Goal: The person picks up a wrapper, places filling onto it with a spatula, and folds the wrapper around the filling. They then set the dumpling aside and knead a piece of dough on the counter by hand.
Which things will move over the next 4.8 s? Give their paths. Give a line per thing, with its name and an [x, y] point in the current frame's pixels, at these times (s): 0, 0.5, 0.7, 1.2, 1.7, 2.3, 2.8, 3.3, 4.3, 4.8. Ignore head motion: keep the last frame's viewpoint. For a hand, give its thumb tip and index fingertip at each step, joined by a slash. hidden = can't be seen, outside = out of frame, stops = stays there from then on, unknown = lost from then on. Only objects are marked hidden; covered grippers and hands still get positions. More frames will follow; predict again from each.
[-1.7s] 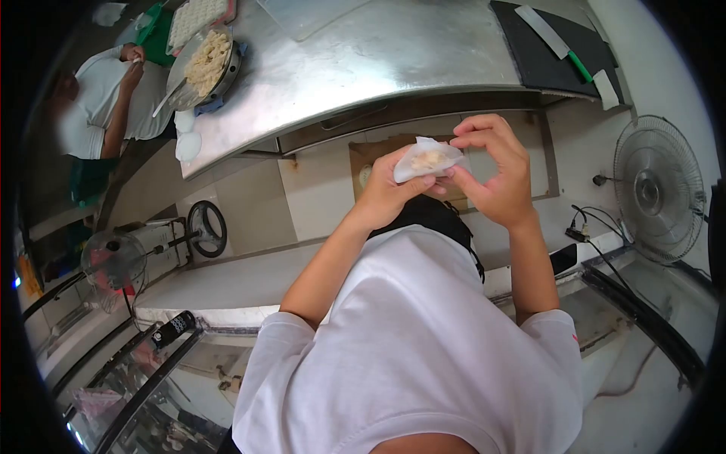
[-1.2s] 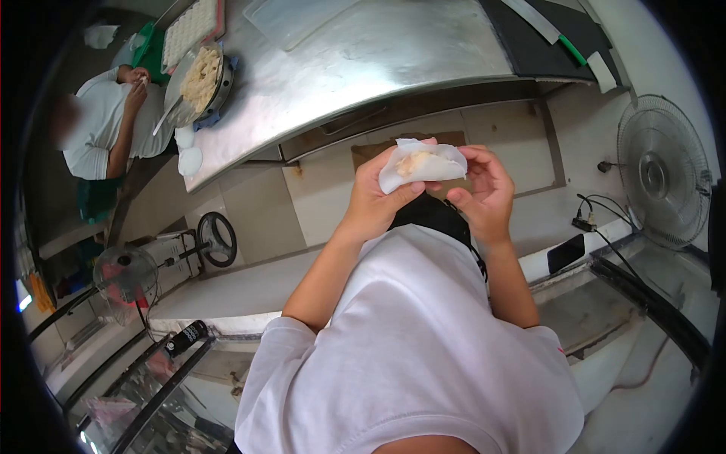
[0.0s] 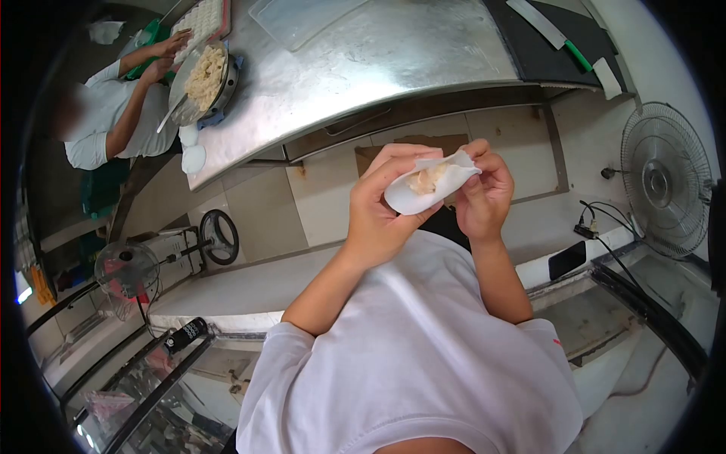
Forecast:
white dumpling wrapper with filling: [429, 183] [427, 175] [425, 170] [421, 174] [428, 179] [440, 185] [440, 191] [446, 188] [447, 184] [452, 172]
left hand: [442, 199]/[432, 153] [435, 192]/[419, 180] [433, 188]/[424, 184] [416, 190]/[396, 140] [427, 198]/[411, 146] [445, 200]/[428, 147] [444, 206]/[435, 162] [442, 199]/[429, 150] [441, 193]/[442, 161] [452, 192]/[440, 138]
right hand: [468, 179]/[470, 164] [464, 178]/[466, 168] [463, 165]/[461, 157] [456, 188]/[456, 173] [461, 199]/[464, 179] [476, 181]/[470, 167] [473, 185]/[470, 166] [485, 185]/[484, 161] [467, 186]/[467, 165] [472, 178]/[475, 165]

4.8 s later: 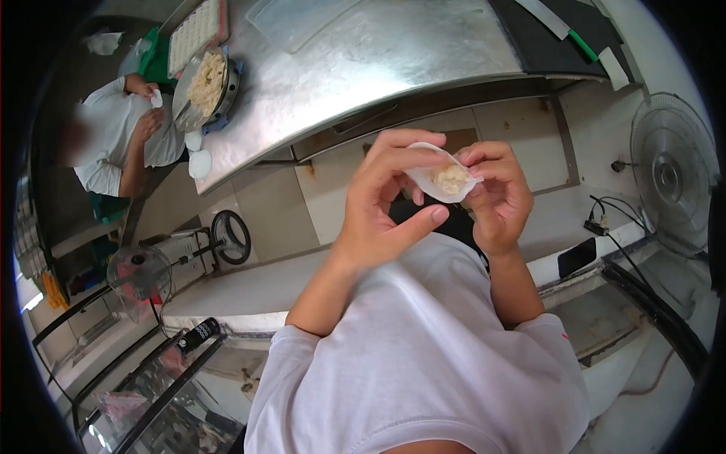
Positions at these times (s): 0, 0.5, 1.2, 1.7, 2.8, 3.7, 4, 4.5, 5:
white dumpling wrapper with filling: [445, 178] [447, 181] [434, 162] [431, 168] [438, 174] [436, 180] [431, 176] [459, 169] [439, 146]
left hand: [444, 200]/[429, 143] [449, 204]/[439, 156] [435, 166]/[435, 140] [438, 163]/[434, 147] [432, 198]/[411, 157] [418, 191]/[404, 141] [418, 185]/[401, 136] [334, 153]/[331, 141] [374, 135]/[376, 118]
right hand: [467, 183]/[470, 169] [466, 185]/[471, 174] [452, 174]/[455, 166] [452, 181]/[457, 175] [459, 185]/[467, 172] [458, 177]/[460, 154] [454, 179]/[458, 160] [489, 171]/[489, 161] [462, 150]/[466, 143]

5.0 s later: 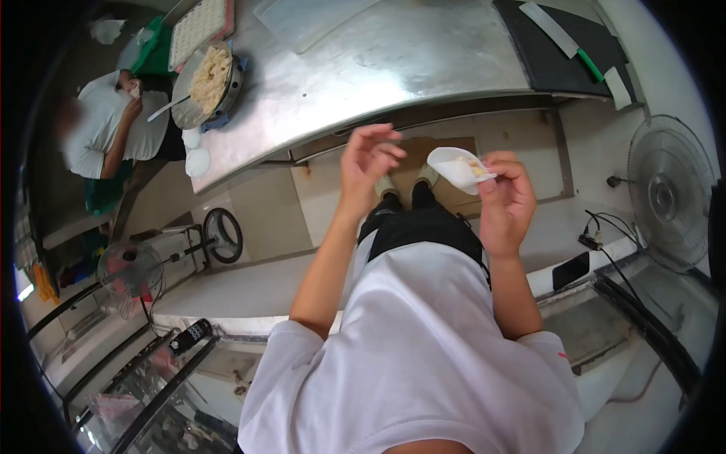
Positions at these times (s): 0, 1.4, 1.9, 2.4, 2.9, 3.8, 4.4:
white dumpling wrapper with filling: [461, 169] [454, 190] [459, 187] [465, 188] [463, 184] [463, 180] [450, 186]
left hand: [392, 151]/[392, 132] [452, 208]/[460, 170] [457, 202]/[471, 179] [459, 204]/[468, 183] [450, 182]/[421, 136] [461, 192]/[428, 134] [461, 186]/[435, 138]
right hand: [483, 176]/[486, 168] [472, 191]/[475, 172] [477, 188]/[479, 175] [479, 192]/[484, 180] [483, 192]/[484, 181] [476, 185]/[482, 175] [473, 190]/[478, 183]

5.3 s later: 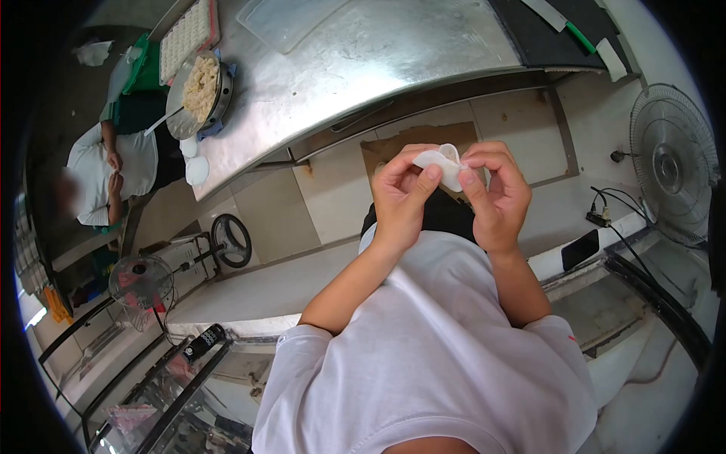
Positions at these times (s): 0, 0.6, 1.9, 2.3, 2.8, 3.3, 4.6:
left hand: [434, 167]/[438, 152] [435, 165]/[436, 147] [442, 165]/[408, 123] [435, 164]/[397, 125] [436, 159]/[413, 123] [439, 160]/[416, 124] [443, 161]/[425, 125]

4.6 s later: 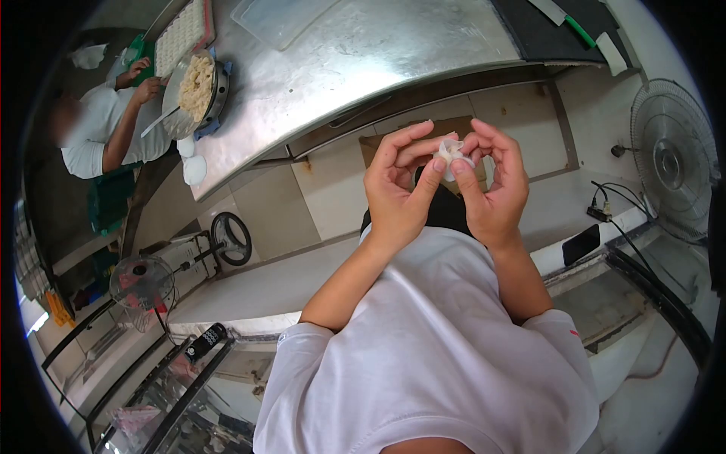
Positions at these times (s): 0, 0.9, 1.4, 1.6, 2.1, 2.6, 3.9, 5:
white dumpling wrapper with filling: [451, 157] [452, 158] [445, 151] [457, 156] [444, 148] [446, 153] [424, 141] [440, 157]
left hand: [442, 158]/[424, 121] [444, 163]/[439, 142] [429, 145]/[440, 116] [444, 162]/[444, 114] [432, 146]/[432, 112] [438, 158]/[432, 115] [412, 167]/[426, 101] [422, 152]/[447, 140]
right hand: [461, 153]/[467, 143] [455, 159]/[461, 151] [480, 187]/[488, 158] [462, 167]/[463, 159] [467, 149]/[473, 165] [471, 146]/[474, 163] [495, 154]/[482, 182] [434, 159]/[453, 144]

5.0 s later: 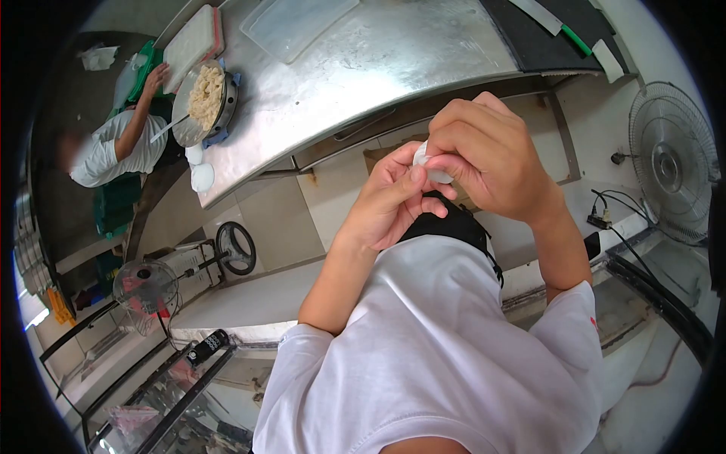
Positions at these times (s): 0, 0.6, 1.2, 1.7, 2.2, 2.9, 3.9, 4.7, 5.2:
white dumpling wrapper with filling: [432, 163] [434, 164] [438, 157] [449, 167] [421, 126] [363, 48] [249, 68] [295, 45] [179, 47]
clear plastic tray: [296, 22] [296, 22] [296, 22] [296, 22] [296, 22] [296, 22] [300, 14] [345, 70] [341, 71]
left hand: [416, 159]/[441, 148] [414, 153]/[448, 146] [429, 170]/[444, 140] [456, 198]/[444, 127] [421, 132]/[414, 104] [372, 49]/[360, 37] [259, 70]/[247, 55] [299, 49]/[297, 30] [180, 51]/[180, 36]
right hand: [426, 165]/[443, 150] [436, 163]/[443, 142] [449, 175]/[457, 150] [462, 170]/[457, 183] [482, 116]/[460, 136] [446, 44]/[451, 52] [303, 29]/[329, 28] [391, 45]/[395, 37] [415, 53]/[421, 49]

